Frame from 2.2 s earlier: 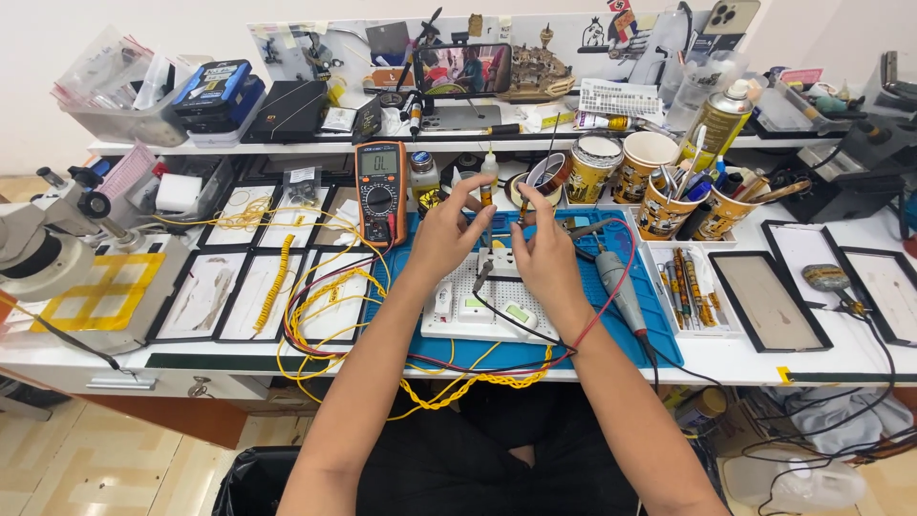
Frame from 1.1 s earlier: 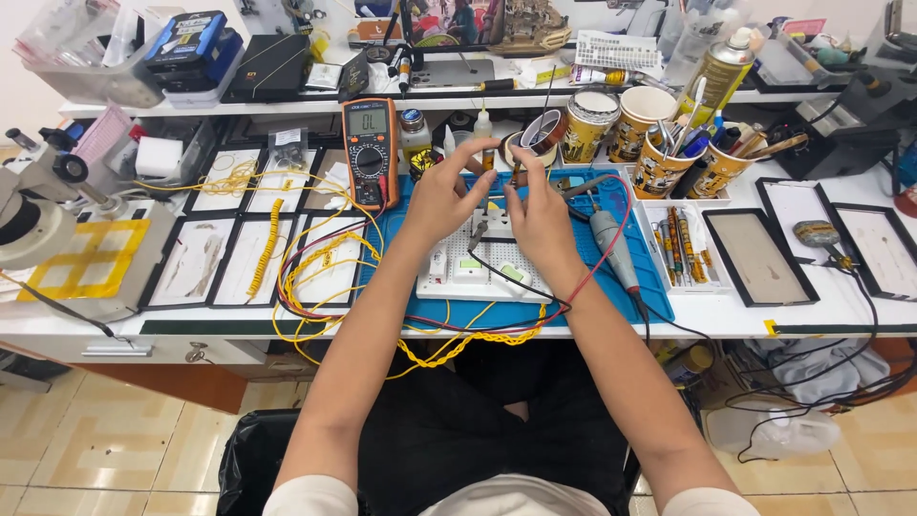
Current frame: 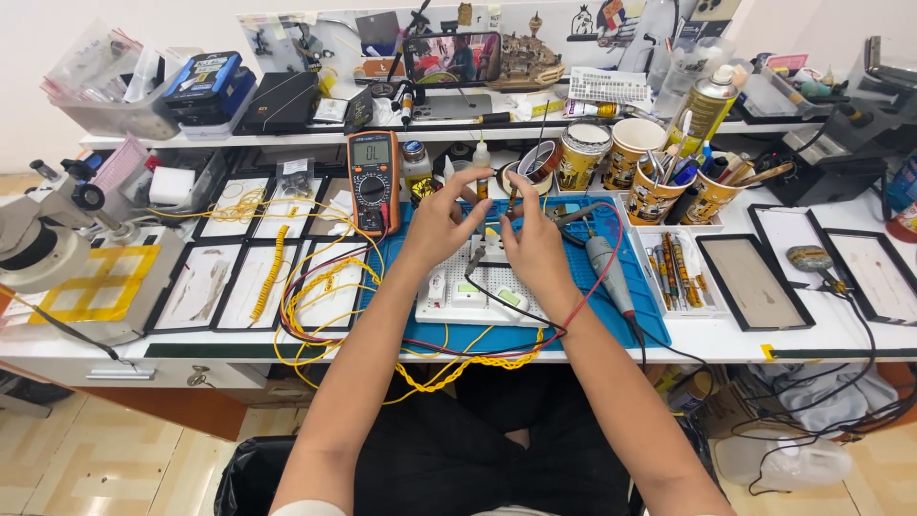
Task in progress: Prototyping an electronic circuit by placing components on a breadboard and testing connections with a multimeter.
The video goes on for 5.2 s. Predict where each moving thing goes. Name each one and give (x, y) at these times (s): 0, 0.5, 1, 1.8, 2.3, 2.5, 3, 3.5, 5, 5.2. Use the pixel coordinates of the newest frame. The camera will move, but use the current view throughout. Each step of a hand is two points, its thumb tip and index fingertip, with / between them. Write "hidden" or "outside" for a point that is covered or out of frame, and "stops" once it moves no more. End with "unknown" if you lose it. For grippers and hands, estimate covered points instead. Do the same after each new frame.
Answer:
left hand: (488, 202)/(489, 172) (483, 200)/(479, 167) (493, 210)/(496, 172) (493, 209)/(495, 174) (494, 205)/(498, 182) (474, 190)/(471, 167) (482, 200)/(480, 184) (476, 190)/(473, 168) (490, 206)/(489, 180) (491, 206)/(489, 181)
right hand: (505, 221)/(511, 174) (497, 227)/(492, 181) (497, 227)/(499, 182) (499, 225)/(500, 182) (514, 216)/(516, 181) (504, 221)/(498, 184) (508, 220)/(510, 180) (507, 220)/(504, 194) (505, 217)/(505, 182) (504, 220)/(502, 183)

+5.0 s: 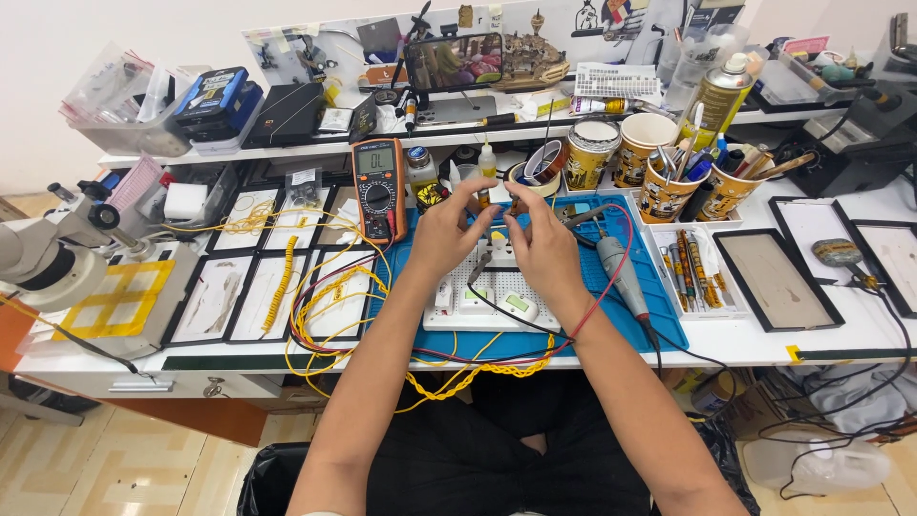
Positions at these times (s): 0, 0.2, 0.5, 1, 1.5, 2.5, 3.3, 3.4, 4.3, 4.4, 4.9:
left hand: (495, 209)/(492, 183) (495, 210)/(492, 184) (489, 203)/(480, 176) (498, 214)/(489, 183) (500, 213)/(499, 184) (484, 202)/(474, 166) (490, 205)/(487, 169) (487, 202)/(481, 168) (481, 197)/(481, 171) (486, 200)/(484, 172) (491, 207)/(492, 175)
right hand: (510, 220)/(509, 185) (509, 224)/(506, 186) (503, 226)/(495, 192) (514, 221)/(516, 185) (509, 229)/(510, 183) (510, 228)/(508, 184) (505, 228)/(499, 187) (505, 227)/(501, 186) (510, 228)/(512, 189) (514, 226)/(522, 186) (498, 237)/(493, 199)

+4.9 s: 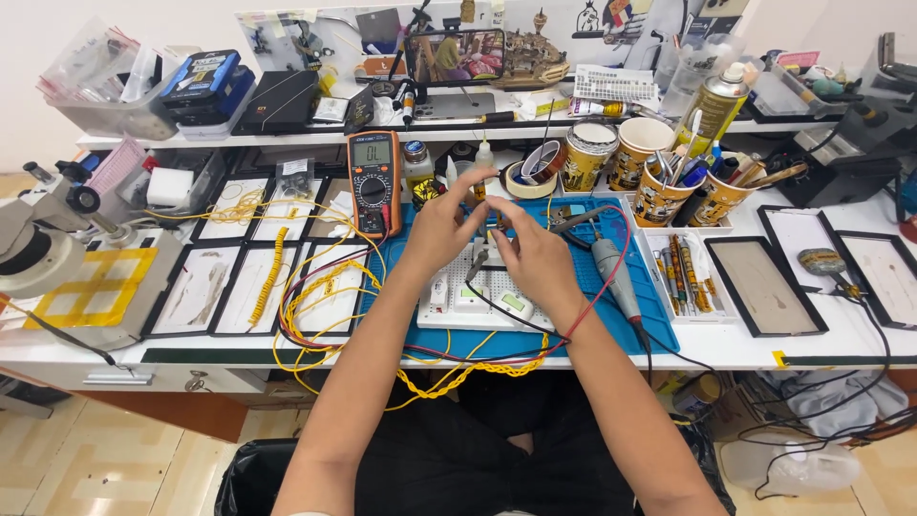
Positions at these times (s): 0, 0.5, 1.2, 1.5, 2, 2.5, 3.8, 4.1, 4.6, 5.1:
left hand: (489, 205)/(492, 173) (500, 216)/(497, 178) (507, 220)/(512, 180) (491, 203)/(483, 166) (486, 197)/(478, 165) (492, 202)/(483, 164) (491, 196)/(504, 171) (489, 194)/(503, 176) (479, 190)/(473, 176) (488, 202)/(494, 175)
right hand: (495, 236)/(492, 197) (505, 228)/(502, 193) (505, 229)/(514, 186) (505, 230)/(505, 195) (504, 231)/(500, 191) (504, 232)/(506, 185) (505, 230)/(504, 191) (505, 226)/(507, 189) (503, 227)/(504, 192) (495, 235)/(492, 199)

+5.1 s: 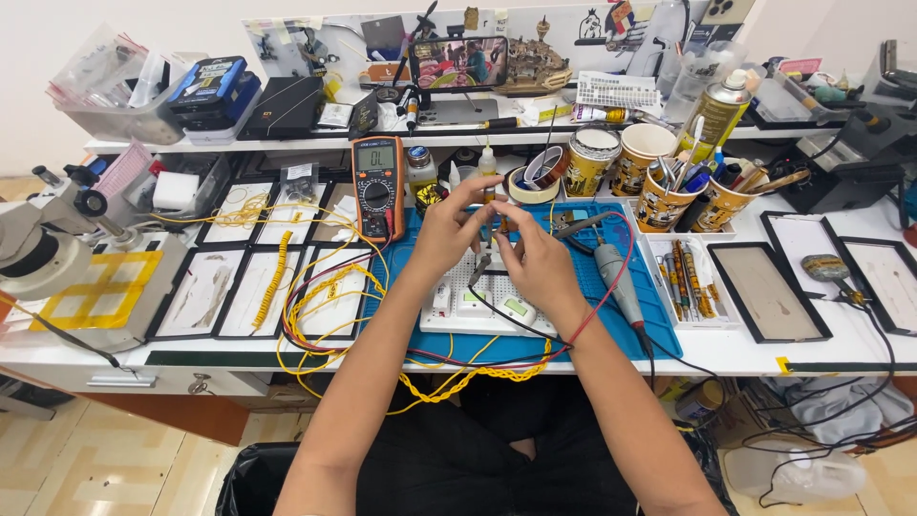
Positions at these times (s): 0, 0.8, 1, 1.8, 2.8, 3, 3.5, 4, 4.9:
left hand: (493, 207)/(499, 179) (493, 203)/(497, 181) (497, 209)/(487, 188) (492, 204)/(483, 180) (495, 207)/(465, 192) (495, 206)/(468, 189) (500, 209)/(483, 172) stops
right hand: (500, 239)/(497, 204) (515, 232)/(518, 186) (515, 230)/(529, 209) (512, 233)/(523, 198) (515, 230)/(533, 221) (513, 231)/(533, 220) (512, 227)/(538, 212) (514, 233)/(517, 196) (509, 234)/(530, 198)

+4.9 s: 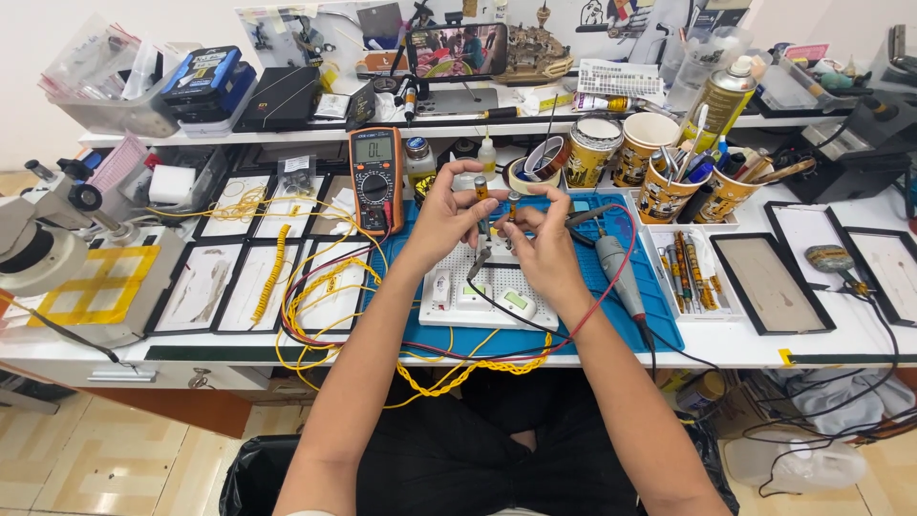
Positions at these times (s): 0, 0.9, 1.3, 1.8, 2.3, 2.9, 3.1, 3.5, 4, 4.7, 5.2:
right hand: (508, 227)/(530, 190) (512, 226)/(528, 205) (512, 224)/(531, 177) (512, 226)/(522, 182) (508, 226)/(517, 182) (510, 221)/(507, 185) (506, 224)/(501, 191) (519, 218)/(519, 181) (507, 223)/(509, 185) (507, 226)/(512, 181) (522, 219)/(527, 180)

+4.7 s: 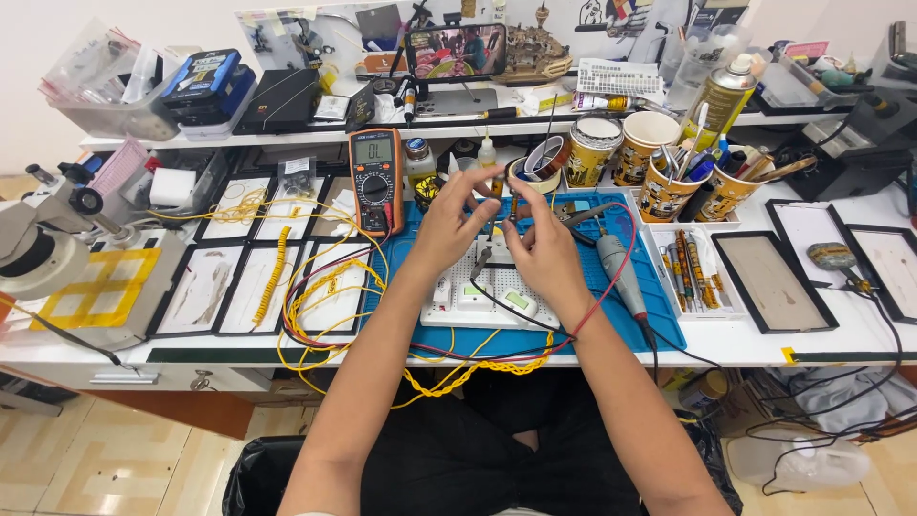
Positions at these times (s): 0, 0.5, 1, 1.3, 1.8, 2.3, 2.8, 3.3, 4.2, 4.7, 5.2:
right hand: (508, 225)/(512, 180) (523, 218)/(527, 178) (517, 219)/(519, 182) (524, 220)/(531, 178) (519, 221)/(528, 177) (521, 218)/(531, 180) (504, 224)/(514, 183) (522, 217)/(530, 179) stops

